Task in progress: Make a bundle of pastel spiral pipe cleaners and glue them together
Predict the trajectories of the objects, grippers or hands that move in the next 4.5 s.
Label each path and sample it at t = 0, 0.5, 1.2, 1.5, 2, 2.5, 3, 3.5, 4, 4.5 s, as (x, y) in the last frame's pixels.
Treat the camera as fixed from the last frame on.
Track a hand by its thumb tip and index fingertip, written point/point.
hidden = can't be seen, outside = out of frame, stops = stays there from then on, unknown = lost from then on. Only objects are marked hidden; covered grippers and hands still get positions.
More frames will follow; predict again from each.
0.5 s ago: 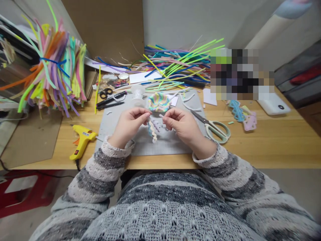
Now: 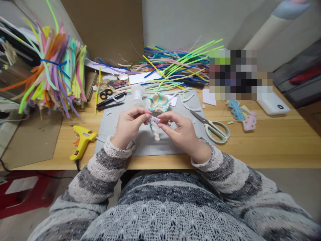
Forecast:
bundle of pastel spiral pipe cleaners: (155, 127) (157, 132) (149, 133) (139, 128) (153, 136) (156, 130) (154, 130) (157, 130) (159, 130) (157, 133)
thin blue-tipped spiral pipe cleaner: (184, 130) (184, 130) (184, 130) (184, 130) (174, 127) (166, 122) (167, 120) (169, 118) hidden hidden
left hand: (153, 115)/(151, 115) (156, 119)/(154, 118) (144, 113)/(141, 116) (133, 107)/(132, 112) (150, 117)/(147, 121) (153, 117)/(150, 120) (152, 116)/(149, 120) (152, 120)/(150, 123) (157, 119)/(154, 122) (158, 119)/(155, 122)
right hand: (158, 125)/(156, 119) (157, 126)/(154, 122) (200, 98)/(193, 100) (192, 99)/(190, 97) (180, 129)/(180, 131) (166, 118)/(164, 120) (169, 114)/(167, 116) (173, 115)/(169, 116) (161, 127)/(160, 126) (159, 127)/(158, 128)

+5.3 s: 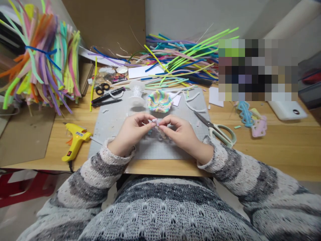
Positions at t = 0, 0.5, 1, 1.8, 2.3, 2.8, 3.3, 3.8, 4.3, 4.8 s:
bundle of pastel spiral pipe cleaners: (156, 130) (158, 135) (159, 135) (158, 136) (152, 135) (156, 129) (156, 131) (157, 135) stops
left hand: (158, 125)/(156, 121) (158, 125)/(158, 123) (160, 125)/(158, 124) (161, 126)/(157, 125) (151, 128)/(150, 125) (155, 124)/(153, 121) (156, 125)/(153, 124) (160, 127)/(156, 126) (158, 126)/(157, 125) (157, 127)/(156, 125)
right hand: (159, 127)/(158, 127) (162, 129)/(162, 130) (162, 129)/(163, 131) (161, 129)/(161, 129) (170, 130)/(167, 129) (160, 130)/(156, 131) (158, 133)/(159, 133) (158, 134)/(159, 132) (160, 133)/(161, 133) (160, 134)/(160, 134)

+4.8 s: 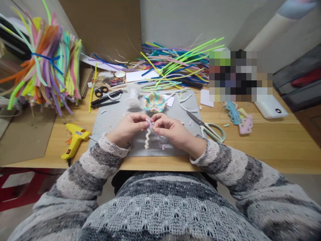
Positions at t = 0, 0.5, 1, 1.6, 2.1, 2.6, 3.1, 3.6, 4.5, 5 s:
bundle of pastel spiral pipe cleaners: (150, 133) (150, 132) (152, 131) (154, 133) (154, 134) (154, 133) (152, 132) (145, 127) (150, 131) (150, 131)
left hand: (151, 125)/(151, 123) (151, 125)/(150, 123) (153, 124)/(151, 123) (154, 126)/(152, 124) (155, 126)/(152, 124) (154, 126)/(152, 123) (152, 124)/(149, 124) (143, 116)/(140, 119) (149, 120)/(147, 121) (149, 120)/(147, 121)
right hand: (153, 131)/(154, 131) (152, 129)/(153, 131) (152, 128)/(153, 130) (153, 128)/(153, 130) (153, 127)/(154, 129) (154, 128)/(155, 129) (156, 128)/(155, 126) (163, 124)/(160, 120) (154, 129)/(154, 130) (154, 129)/(154, 129)

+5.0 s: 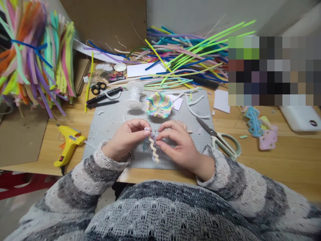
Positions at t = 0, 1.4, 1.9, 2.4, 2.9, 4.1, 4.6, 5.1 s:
bundle of pastel spiral pipe cleaners: (152, 145) (158, 148) (150, 143) (144, 160) (161, 169) (176, 146) (168, 156) (168, 158)
yellow hot glue gun: (70, 142) (70, 142) (70, 142) (70, 142) (70, 142) (40, 143) (121, 160) (131, 164)
left hand: (152, 133)/(149, 132) (158, 138)/(155, 137) (146, 133)/(144, 129) (143, 147)/(144, 143) (160, 155)/(162, 155) (54, 153)/(61, 147) (123, 166)/(135, 161) (130, 170)/(138, 165)
right hand: (157, 142)/(157, 141) (158, 141)/(159, 142) (167, 132)/(168, 135) (162, 137)/(163, 138) (160, 161)/(158, 156) (180, 137)/(181, 136) (169, 148)/(171, 148) (168, 149)/(171, 149)

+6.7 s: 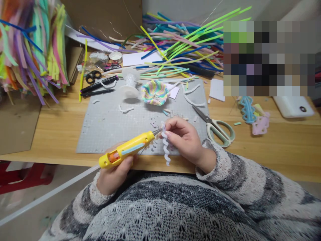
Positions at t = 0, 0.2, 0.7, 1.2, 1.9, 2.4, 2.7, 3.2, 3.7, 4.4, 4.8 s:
bundle of pastel spiral pipe cleaners: (164, 141) (164, 141) (164, 140) (177, 123) (191, 114) (182, 121) (170, 134) (168, 134) (167, 135) (168, 135) (164, 141)
yellow hot glue gun: hidden (128, 150) (124, 151) (100, 143) (60, 131) stops
thin lilac-tipped spiral pipe cleaner: hidden hidden hidden (160, 132) (166, 134) (151, 141) (148, 155) (148, 142) (145, 142) (143, 157) (153, 154)
right hand: (164, 133)/(165, 133) (164, 133)/(166, 133) (164, 132)/(166, 132) (187, 111)/(188, 111) (201, 101)/(204, 101) (187, 109)/(189, 109) (171, 124)/(173, 125) (169, 125)/(171, 127) (168, 126)/(171, 127) (168, 125)/(169, 125) (166, 131)/(167, 131)

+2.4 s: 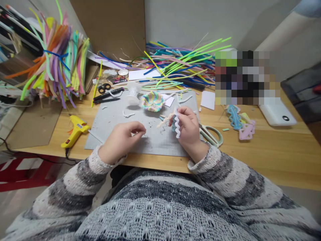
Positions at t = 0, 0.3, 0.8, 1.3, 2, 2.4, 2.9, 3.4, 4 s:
bundle of pastel spiral pipe cleaners: (173, 124) (162, 134) (161, 134) (160, 135) (161, 135) (157, 140) (158, 143) (155, 142) (155, 142)
thin lilac-tipped spiral pipe cleaner: (146, 139) (141, 147) (141, 137) (140, 137) (137, 149) (145, 145) (148, 148) hidden hidden
left hand: (145, 132)/(145, 133) (141, 138)/(139, 136) (148, 135)/(142, 124) (146, 138)/(141, 136) (136, 150)/(138, 149) (146, 147)/(143, 149) (150, 141)/(149, 148) (152, 139)/(150, 144) (153, 139)/(150, 144)
right hand: (177, 114)/(179, 114) (163, 126)/(165, 127) (162, 127)/(163, 128) (161, 127)/(163, 128) (160, 127)/(162, 128) (159, 131)/(160, 132) (156, 134)/(158, 135) (155, 137)/(156, 137) (156, 137)/(157, 138)

